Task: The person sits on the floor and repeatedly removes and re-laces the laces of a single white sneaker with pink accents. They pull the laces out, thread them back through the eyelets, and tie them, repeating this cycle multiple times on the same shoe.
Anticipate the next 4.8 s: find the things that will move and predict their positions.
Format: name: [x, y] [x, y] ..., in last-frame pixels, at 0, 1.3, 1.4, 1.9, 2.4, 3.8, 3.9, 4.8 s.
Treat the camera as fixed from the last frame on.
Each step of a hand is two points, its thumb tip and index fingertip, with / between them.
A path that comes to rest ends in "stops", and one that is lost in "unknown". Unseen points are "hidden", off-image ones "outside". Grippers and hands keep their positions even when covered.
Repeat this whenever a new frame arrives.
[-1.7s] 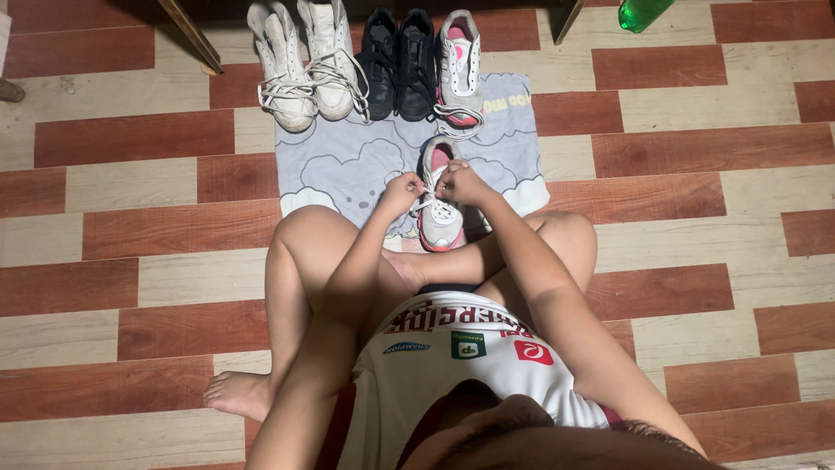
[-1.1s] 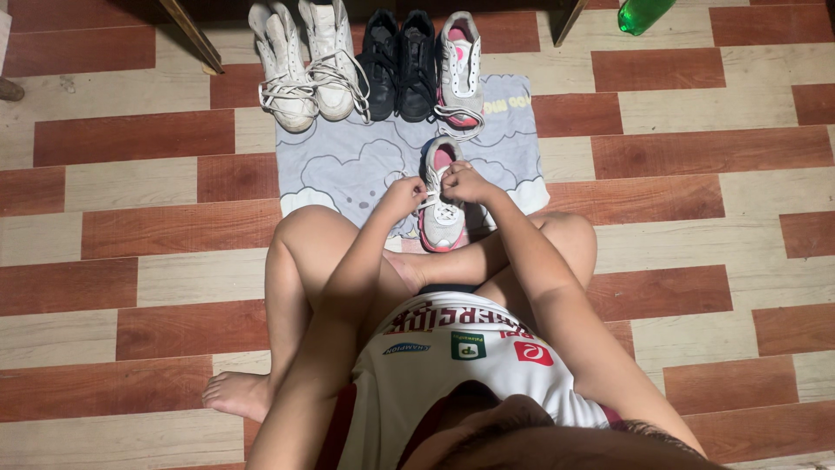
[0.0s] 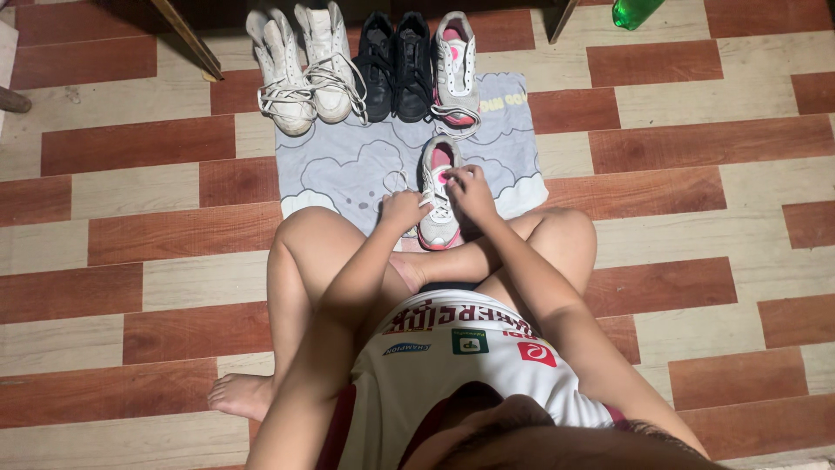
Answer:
white shoelace: [432, 202] [407, 180] [400, 174] [438, 204] stops
left hand: [431, 208]/[420, 203] [367, 134]/[387, 124] [353, 135]/[366, 122] [437, 184]/[441, 178] [429, 195]/[442, 187] [429, 195]/[437, 192] [431, 195]/[436, 194] [444, 199]/[446, 197]

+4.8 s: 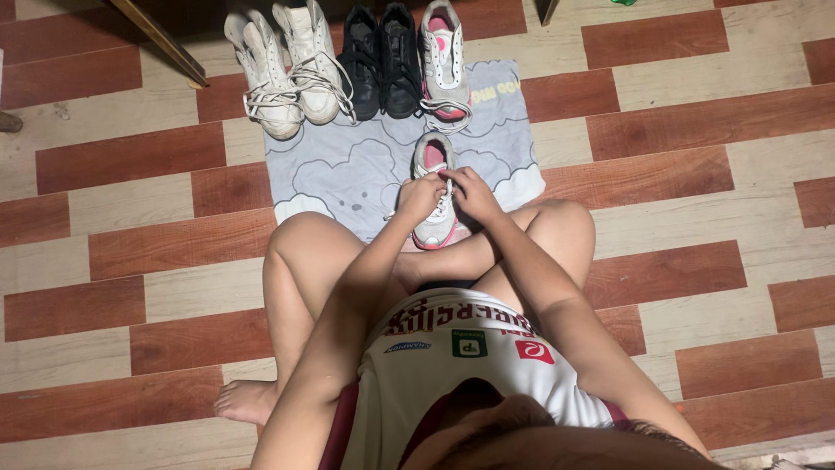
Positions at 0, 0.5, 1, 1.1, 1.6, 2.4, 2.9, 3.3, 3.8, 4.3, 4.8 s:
white shoelace: [440, 198] [443, 198] [464, 190] [468, 190] [506, 189] [445, 196] [434, 198] stops
left hand: [443, 192]/[445, 190] [438, 196]/[446, 166] [447, 214]/[442, 164] [448, 213]/[443, 164] [451, 213]/[443, 165] [450, 171]/[440, 163] [434, 174]/[434, 168] [428, 173]/[428, 171] [433, 173]/[433, 168] [434, 174]/[435, 166] [434, 175]/[432, 161]
right hand: [455, 191]/[444, 172] [448, 192]/[455, 188] [502, 182]/[502, 185] [522, 175]/[519, 179] [615, 153]/[606, 165] [439, 182]/[434, 177] [445, 191]/[447, 190] [448, 194]/[448, 190] [442, 188]/[441, 184] stops

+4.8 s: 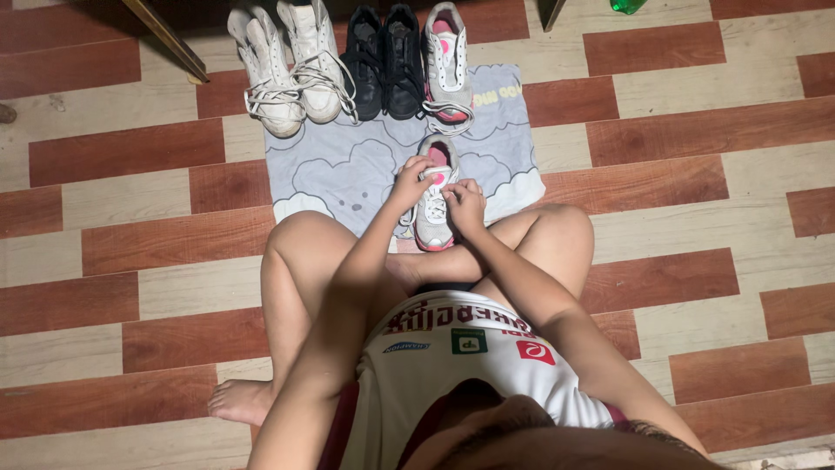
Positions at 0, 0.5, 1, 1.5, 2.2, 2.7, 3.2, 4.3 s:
left hand: [437, 177]/[435, 163] [430, 187]/[436, 171] [431, 199]/[439, 182] [433, 200]/[432, 196] stops

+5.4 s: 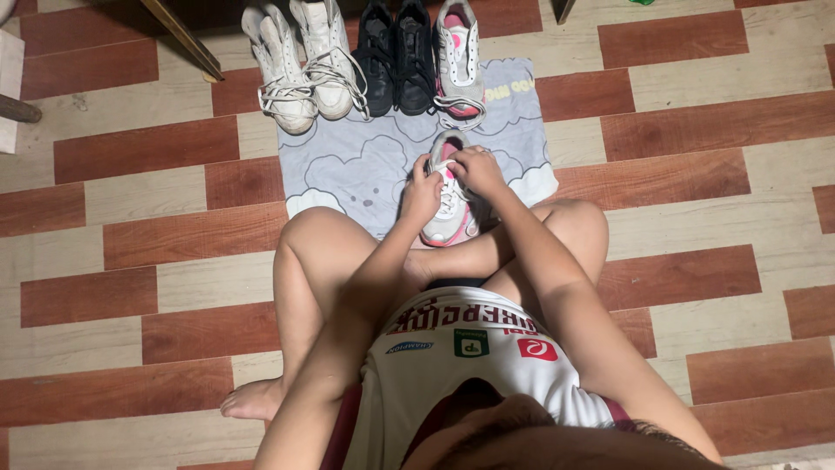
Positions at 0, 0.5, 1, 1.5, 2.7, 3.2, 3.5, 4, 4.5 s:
white shoelace: [445, 192] [419, 175] [380, 149] [390, 124] [464, 187] [442, 194] [441, 194] [436, 190] [433, 188]
left hand: [440, 186]/[439, 181] [352, 152]/[353, 151] [278, 103]/[279, 100] [336, 99]/[341, 97] [440, 185]/[432, 187] [432, 183]/[427, 181] stops
right hand: [451, 166]/[452, 160] [452, 169]/[453, 163] [441, 168]/[427, 151] [415, 138]/[409, 152] [497, 121]/[492, 129] [446, 178]/[444, 175] [443, 178]/[443, 176] [447, 174]/[447, 163] [442, 176]/[447, 163]

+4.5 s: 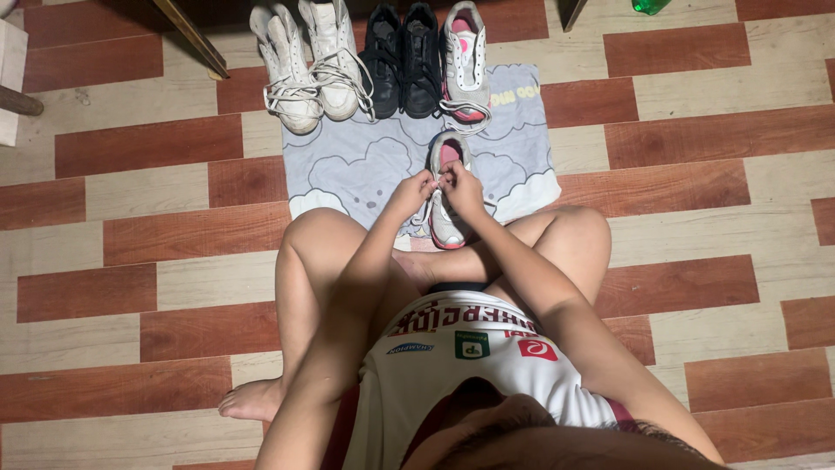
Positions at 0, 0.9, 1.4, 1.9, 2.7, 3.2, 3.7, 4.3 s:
white sneaker with pink accents: [449, 192] [449, 190] [449, 191] [448, 192] [447, 194] [447, 193] [448, 192] [454, 210]
white shoelace: [433, 193] [414, 183] [382, 179] [399, 186] [433, 192] [434, 190] [423, 188] [437, 176]
left hand: [435, 185]/[430, 185] [356, 174]/[354, 173] [271, 166]/[266, 167] [320, 171]/[311, 167] [435, 184]/[433, 195] [426, 179]/[417, 187] [409, 180]/[392, 187] [428, 183]/[437, 165]
right hand: [443, 182]/[447, 169] [445, 211]/[468, 200] [444, 213]/[466, 202] [442, 212]/[462, 205] [445, 208]/[462, 210] [445, 208]/[461, 209] [435, 203]/[444, 188] [450, 166]/[448, 166]

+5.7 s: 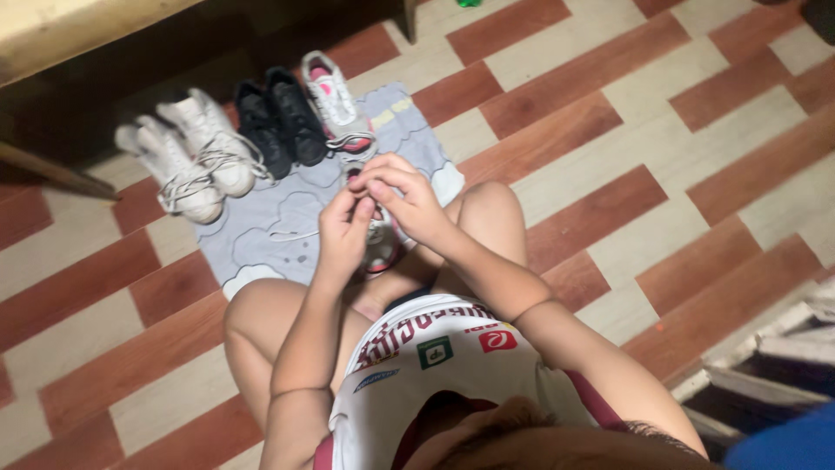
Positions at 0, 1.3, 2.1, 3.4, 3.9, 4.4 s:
white sneaker with pink accents: [376, 235] [366, 214] stops
white shoelace: [364, 202] [361, 211] [372, 214] [376, 213] [378, 210] [381, 201]
left hand: [370, 200]/[376, 191] [363, 207]/[363, 207] [361, 208]/[364, 207] [368, 206]/[369, 204] [369, 213]/[363, 198] [376, 221]/[362, 201]
right hand: [371, 186]/[358, 187] [375, 196]/[374, 188] [385, 196]/[381, 180] [381, 207]/[384, 200] [392, 194]/[394, 197] [482, 123]/[477, 130]

